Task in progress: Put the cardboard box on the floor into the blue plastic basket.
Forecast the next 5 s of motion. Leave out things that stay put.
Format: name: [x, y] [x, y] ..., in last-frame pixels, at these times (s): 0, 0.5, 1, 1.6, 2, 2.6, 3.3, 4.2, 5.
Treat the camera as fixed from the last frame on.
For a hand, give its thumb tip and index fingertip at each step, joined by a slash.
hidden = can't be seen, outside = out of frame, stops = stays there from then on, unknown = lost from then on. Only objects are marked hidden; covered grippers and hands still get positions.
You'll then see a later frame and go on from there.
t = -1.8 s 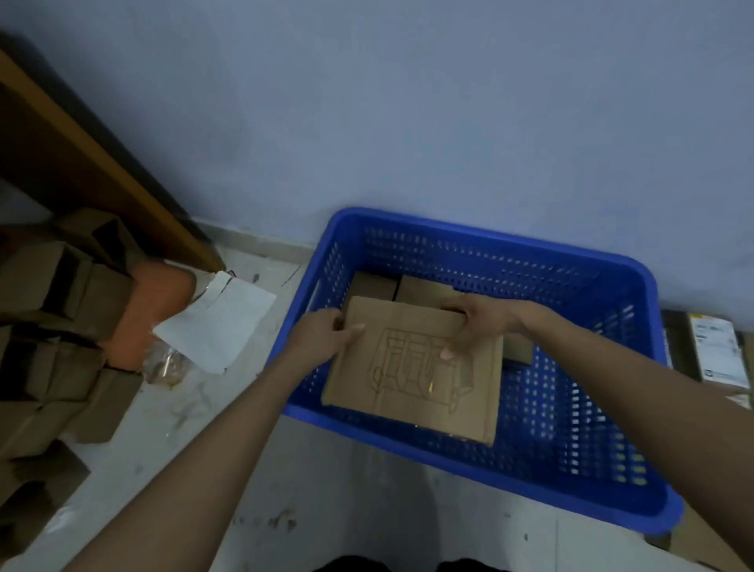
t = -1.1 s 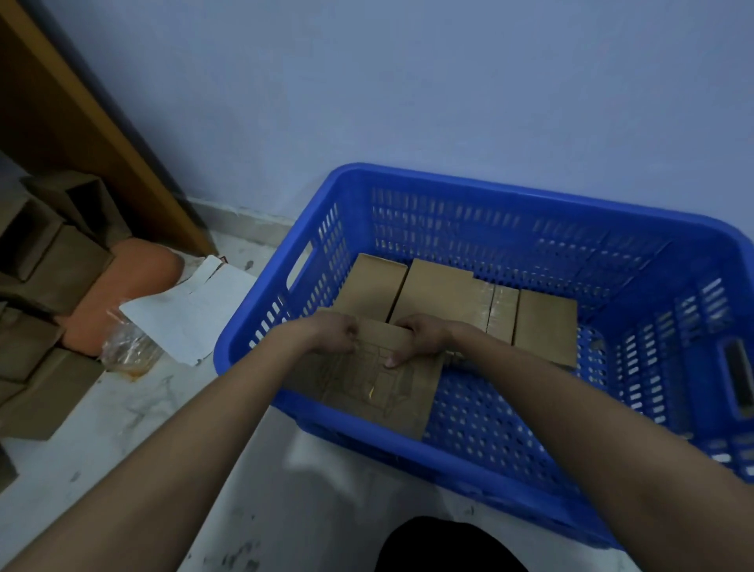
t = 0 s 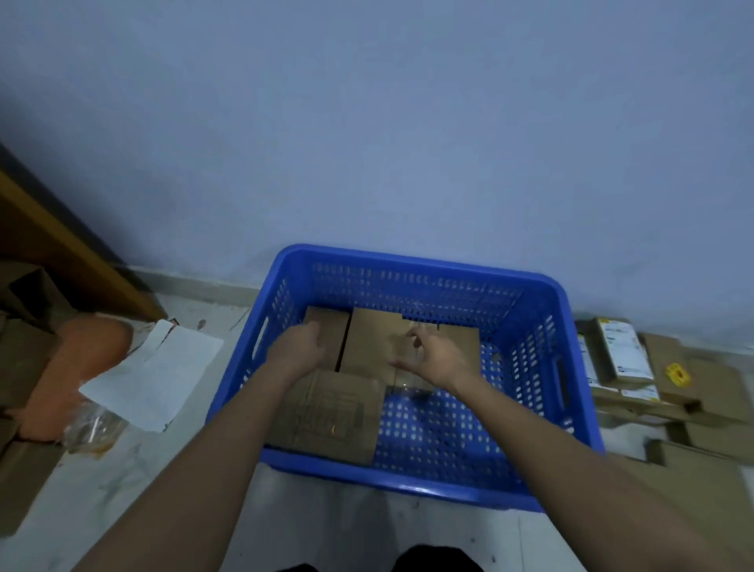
small plain cardboard box: [630, 472] [630, 472] [630, 472] [630, 472] [630, 472] [578, 479] outside [597, 397] [442, 418]
left hand: [316, 345]/[311, 348] [436, 286]/[438, 287] outside outside [693, 463]/[651, 460] [577, 430]/[549, 433] outside/[717, 402] [545, 384]/[513, 376] [414, 407]/[417, 412]
right hand: [389, 358]/[408, 334] [588, 300]/[606, 296] outside outside [753, 468]/[738, 451] [585, 445]/[600, 450] outside [636, 349]/[632, 353] [449, 399]/[460, 401]

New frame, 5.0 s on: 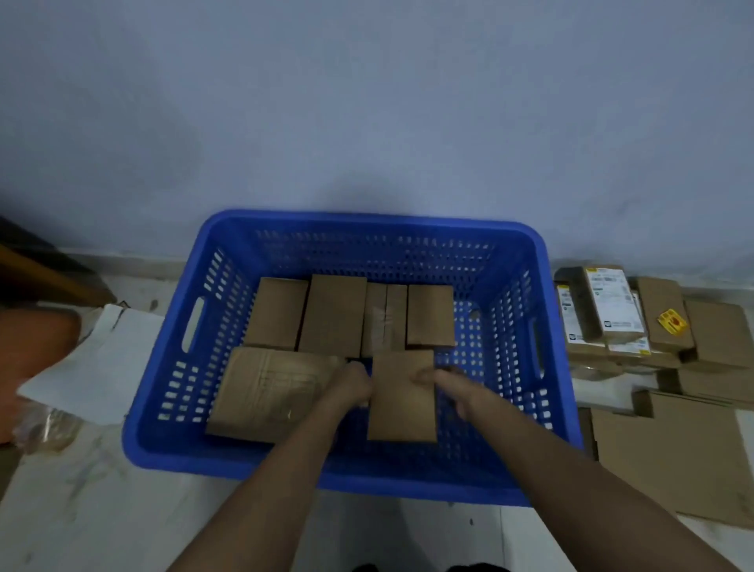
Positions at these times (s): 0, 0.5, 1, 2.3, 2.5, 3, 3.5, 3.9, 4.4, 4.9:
small plain cardboard box: [403, 396] [370, 402] [367, 405] [365, 396] stops
medium plain cardboard mailer box: [630, 454] [630, 454] [630, 454] [630, 454] [630, 454] [630, 454] [630, 454] [619, 448] outside outside
left hand: [372, 387]/[374, 394] [368, 377]/[365, 374] [370, 374]/[364, 369] outside outside outside [667, 448]/[607, 430] [609, 422]/[584, 424] outside outside
right hand: [409, 377]/[425, 374] [380, 386]/[391, 384] [373, 380]/[390, 370] unknown

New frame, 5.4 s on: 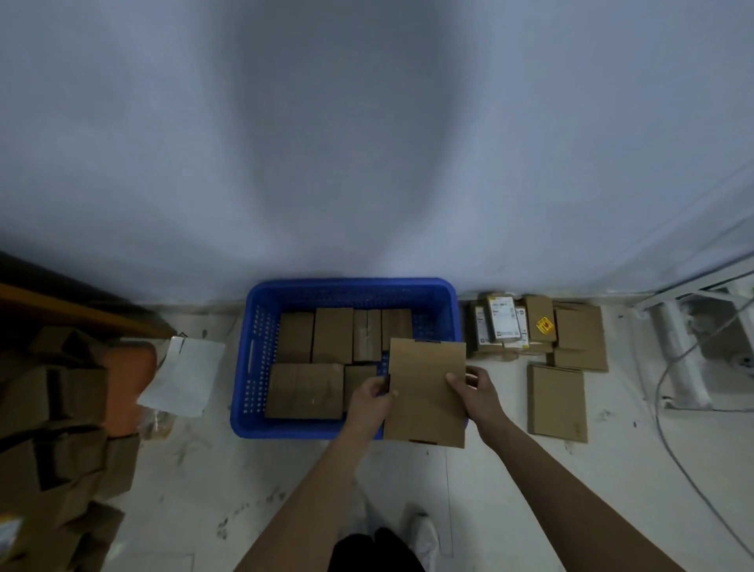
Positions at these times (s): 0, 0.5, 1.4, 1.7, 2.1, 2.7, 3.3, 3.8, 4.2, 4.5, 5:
medium plain cardboard mailer box: [425, 393] [409, 372] [400, 387] stops
left hand: [395, 393]/[390, 384] [378, 374]/[381, 363] [393, 376]/[384, 373] [395, 376]/[390, 381] [398, 386]/[393, 395] [385, 363]/[383, 361] [393, 390]/[393, 393] [536, 415]/[533, 419] [653, 447]/[657, 451] [621, 419]/[609, 418] [546, 393]/[541, 398]
right hand: [448, 374]/[461, 368] [426, 359]/[437, 355] [411, 373]/[413, 375] [411, 378]/[416, 373] [408, 386]/[415, 375] [405, 366]/[420, 352] [432, 401]/[447, 387] [636, 432]/[646, 423] [736, 438]/[732, 428] [671, 427]/[672, 421] [585, 406]/[593, 401]

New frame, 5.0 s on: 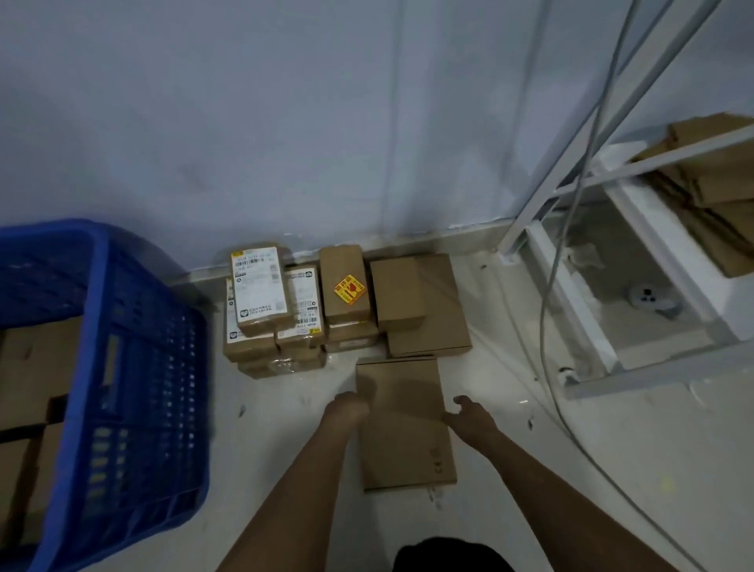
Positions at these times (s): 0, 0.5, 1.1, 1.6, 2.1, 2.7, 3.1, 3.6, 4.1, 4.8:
flat cardboard box with CE mark: [404, 422] [404, 425] [374, 421] outside hidden outside outside [97, 353] [115, 362] [140, 362]
left hand: [363, 407]/[362, 417] [372, 410]/[371, 419] [322, 402]/[308, 409] unknown
right hand: [439, 413]/[456, 400] [412, 402]/[437, 393] [401, 402]/[423, 378] unknown

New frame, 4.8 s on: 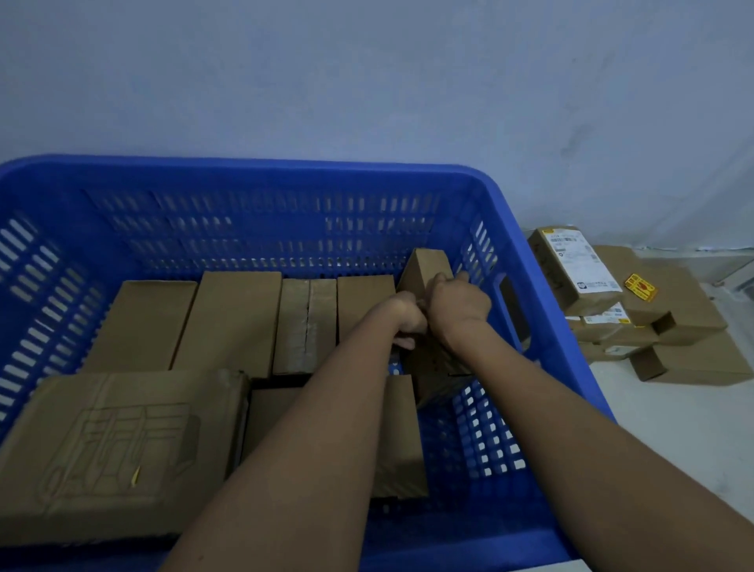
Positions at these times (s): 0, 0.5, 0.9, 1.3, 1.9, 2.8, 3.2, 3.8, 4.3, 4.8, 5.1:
flat cardboard box with CE mark: [432, 327] [426, 307] stops
small parcel with white shipping label: [576, 268] [576, 268] [576, 268] [576, 268] [576, 268] [576, 268] [576, 268] [625, 253] outside hidden hidden
left hand: [421, 328]/[415, 315] [410, 311]/[410, 318] [464, 219]/[417, 248] unknown
right hand: [430, 295]/[447, 281] [431, 282]/[441, 250] [506, 185]/[539, 211] unknown

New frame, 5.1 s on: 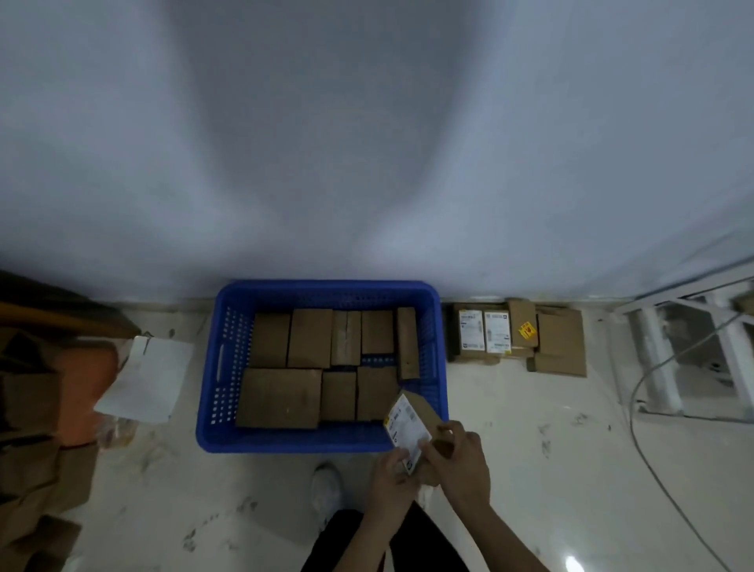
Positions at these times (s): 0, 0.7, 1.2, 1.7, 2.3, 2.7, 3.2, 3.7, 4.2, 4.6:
small parcel with white shipping label: [415, 434] [410, 399] [405, 395] stops
left hand: [420, 478]/[417, 459] [411, 426]/[414, 416] [409, 417]/[414, 411] [394, 418]/[396, 411] [373, 438]/[371, 417] [447, 412]/[438, 394] [524, 370]/[512, 359] [481, 342]/[469, 335] [468, 351]/[460, 340] [477, 350]/[466, 339]
right hand: [422, 440]/[437, 430] [410, 405]/[417, 399] [405, 394]/[422, 378] [405, 406]/[416, 391] [422, 439]/[435, 413] [505, 411]/[517, 387] [558, 365]/[563, 351] [506, 353]/[511, 341] [503, 351]/[510, 353] [521, 349]/[528, 347]

